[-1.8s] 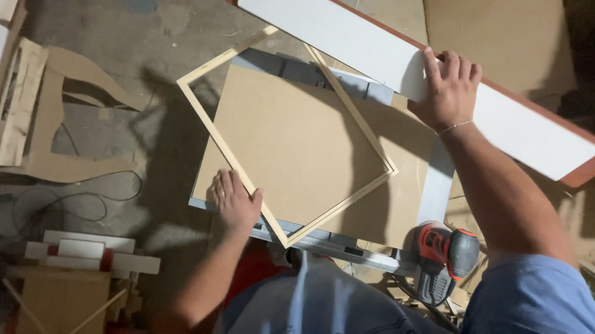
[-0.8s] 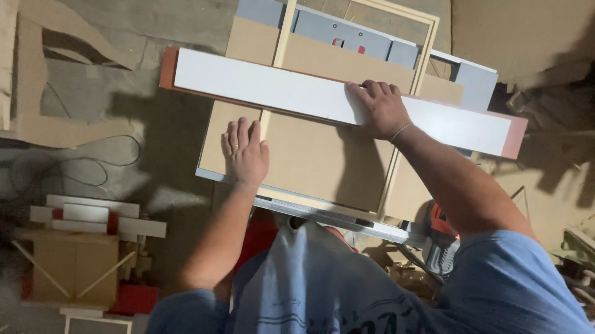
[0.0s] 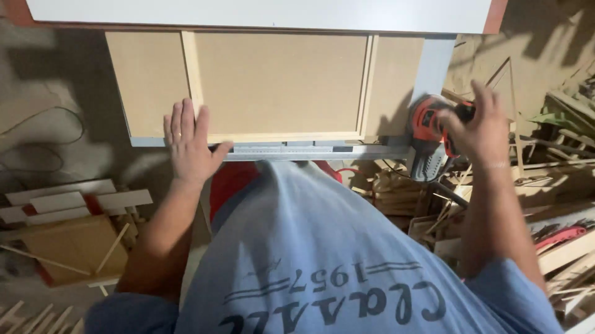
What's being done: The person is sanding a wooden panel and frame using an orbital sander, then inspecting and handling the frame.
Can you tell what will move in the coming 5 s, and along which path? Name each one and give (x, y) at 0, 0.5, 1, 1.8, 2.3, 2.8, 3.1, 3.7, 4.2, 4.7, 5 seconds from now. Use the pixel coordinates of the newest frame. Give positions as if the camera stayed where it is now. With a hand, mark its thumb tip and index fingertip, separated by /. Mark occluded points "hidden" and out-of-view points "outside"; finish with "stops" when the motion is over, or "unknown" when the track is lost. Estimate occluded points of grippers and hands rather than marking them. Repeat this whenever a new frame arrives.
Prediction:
light wooden rectangular frame: (281, 85) (283, 85) (279, 82) (263, 84) (262, 85) (260, 91) (258, 91) (257, 80) (256, 83) stops
orange and black orbital sander: (437, 130) (435, 133) (427, 142) (278, 140) (216, 138) (240, 134) (298, 139) (207, 136) (284, 134) (346, 142) (296, 141)
left hand: (235, 142)/(205, 107) (265, 142)/(257, 123) (231, 132)/(222, 113) (189, 82)/(179, 48) (189, 82)/(178, 46) (189, 91)/(178, 45) (190, 96)/(179, 46) (184, 101)/(178, 43) stops
right hand: (437, 113)/(474, 81) (441, 127)/(471, 101) (431, 150)/(461, 132) (254, 145)/(252, 114) (184, 154)/(178, 121) (202, 148)/(220, 115) (273, 149)/(294, 109) (177, 163)/(169, 118) (256, 149)/(283, 109) (330, 147)/(367, 115) (272, 146)/(299, 114)

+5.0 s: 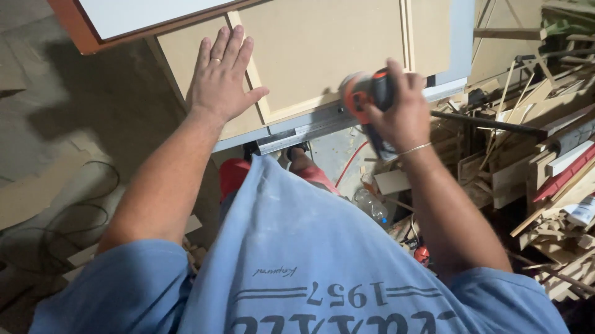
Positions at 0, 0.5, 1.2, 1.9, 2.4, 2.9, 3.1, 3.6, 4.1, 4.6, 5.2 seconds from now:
light wooden rectangular frame: (325, 56) (325, 51) (325, 55) (324, 54) (325, 54) (323, 56) (325, 57) (325, 54) (324, 48) (319, 17) (328, 45)
orange and black orbital sander: (370, 100) (296, 122) (418, 88) (311, 119) (354, 103) (431, 90) (406, 96) (292, 127) (353, 103) (448, 88) (516, 46)
left hand: (267, 89)/(250, 36) (267, 86)/(250, 34) (269, 88)/(250, 37) (268, 87)/(248, 38) (269, 86)/(249, 37) (269, 89)/(249, 38) (270, 89)/(250, 39) (268, 89)/(248, 39) (268, 88)/(249, 37) (272, 94)/(251, 46) (296, 98)/(287, 68)
right hand: (364, 104)/(388, 63) (286, 151)/(281, 104) (409, 87)/(445, 48) (296, 138)/(300, 98) (334, 119)/(351, 83) (431, 90)/(469, 50) (405, 100)/(431, 58) (284, 151)/(283, 113) (339, 119)/(360, 79) (438, 91)/(472, 51) (494, 57)/(527, 10)

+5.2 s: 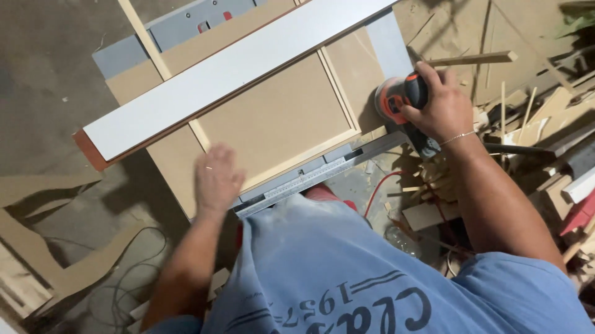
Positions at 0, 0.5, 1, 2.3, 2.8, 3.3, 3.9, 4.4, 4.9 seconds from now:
light wooden rectangular frame: (249, 79) (249, 79) (249, 79) (243, 67) (241, 60) (244, 63) (245, 72) (218, 114) (179, 89)
stacked long white and red-brown boards: (242, 72) (242, 72) (242, 72) (242, 72) (242, 72) (242, 72) (281, 44) outside outside
orange and black orbital sander: (404, 104) (405, 109) (395, 116) (375, 90) (373, 88) (382, 104) stops
left hand: (244, 172)/(233, 150) (352, 165)/(350, 131) (279, 202)/(259, 174) (230, 179)/(216, 188) (229, 176)/(217, 186) (253, 179)/(239, 168) (238, 189)/(245, 189) (191, 204)/(183, 216) (124, 153)/(98, 159)
right hand: (402, 111)/(417, 67) (400, 114)/(417, 70) (385, 125)/(395, 81) (372, 101)/(382, 50) (371, 104)/(379, 54) (316, 84)/(295, 26) (267, 68)/(222, 27) outside outside

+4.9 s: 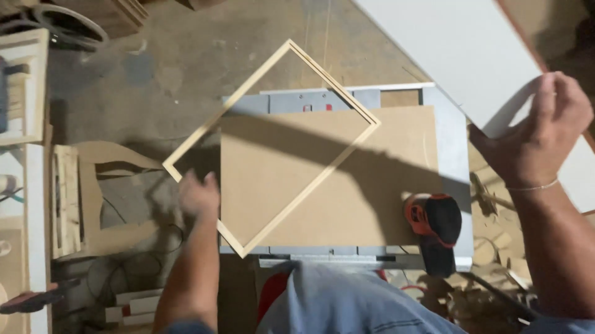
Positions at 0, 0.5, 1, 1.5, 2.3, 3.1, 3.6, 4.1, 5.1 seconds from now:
light wooden rectangular frame: (270, 144) (261, 141) (252, 116) (258, 123) (289, 156) (309, 142) (312, 147) (313, 169) (303, 195)
stacked long white and red-brown boards: (493, 83) (502, 87) (507, 104) (516, 177) (421, 209) (360, 137) (340, 141) (325, 151) (325, 151)
orange and black orbital sander: (433, 227) (433, 227) (433, 227) (433, 227) (433, 227) (433, 227) (433, 227) (431, 224) (372, 240)
left hand: (209, 175)/(190, 171) (310, 179)/(305, 174) (272, 186)/(253, 185) (231, 206)/(220, 186) (258, 217)/(246, 203) (270, 236)/(266, 230) (266, 231)/(263, 221) (259, 230)/(252, 215) (254, 198)/(246, 172)
right hand: (472, 112)/(550, 75) (527, 165)/outside (525, 192)/outside (512, 265)/(592, 285) (448, 289)/(475, 284) (365, 164)/(343, 123) (350, 166)/(336, 127) (417, 223)/(432, 186) (347, 242)/(361, 215)

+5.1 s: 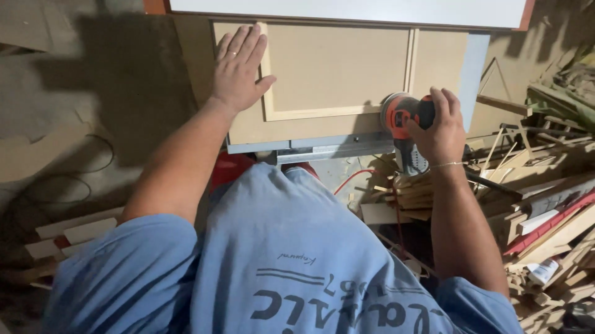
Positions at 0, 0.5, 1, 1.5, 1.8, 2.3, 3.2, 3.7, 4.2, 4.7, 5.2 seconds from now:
orange and black orbital sander: (407, 122) (381, 124) (304, 117) (318, 116) (370, 120) (376, 121) (401, 127) (357, 127) (340, 122) (290, 124) (336, 121)
right hand: (411, 123)/(433, 90) (380, 125)/(403, 90) (296, 126)/(316, 90) (312, 127)/(330, 91) (366, 122)/(396, 86) (371, 118)/(402, 83) (406, 128)/(434, 97) (355, 128)/(380, 92) (339, 135)/(361, 93) (284, 140)/(294, 101) (325, 130)/(347, 100)

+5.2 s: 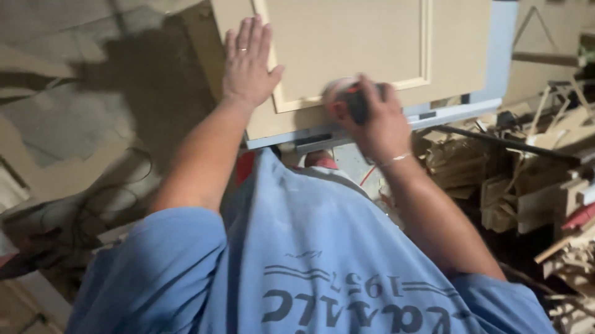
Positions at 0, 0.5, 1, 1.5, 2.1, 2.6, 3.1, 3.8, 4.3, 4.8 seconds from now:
orange and black orbital sander: (351, 102) (338, 109) (290, 117) (289, 117) (282, 114) (286, 113) (299, 111) (370, 99) (407, 86) (383, 88)
left hand: (284, 66)/(268, 24) (285, 68)/(269, 24) (283, 68)/(267, 22) (284, 67)/(268, 23) (281, 60)/(268, 23) (284, 62)/(269, 24) (281, 61)/(268, 24) (327, 119)/(321, 72) (336, 122)/(328, 73) (323, 124)/(330, 73)
right hand: (338, 112)/(358, 78) (337, 124)/(347, 82) (302, 139)/(286, 97) (297, 139)/(282, 100) (292, 133)/(274, 95) (294, 133)/(277, 95) (299, 127)/(298, 87) (368, 116)/(387, 68) (404, 101)/(427, 57) (371, 109)/(391, 63)

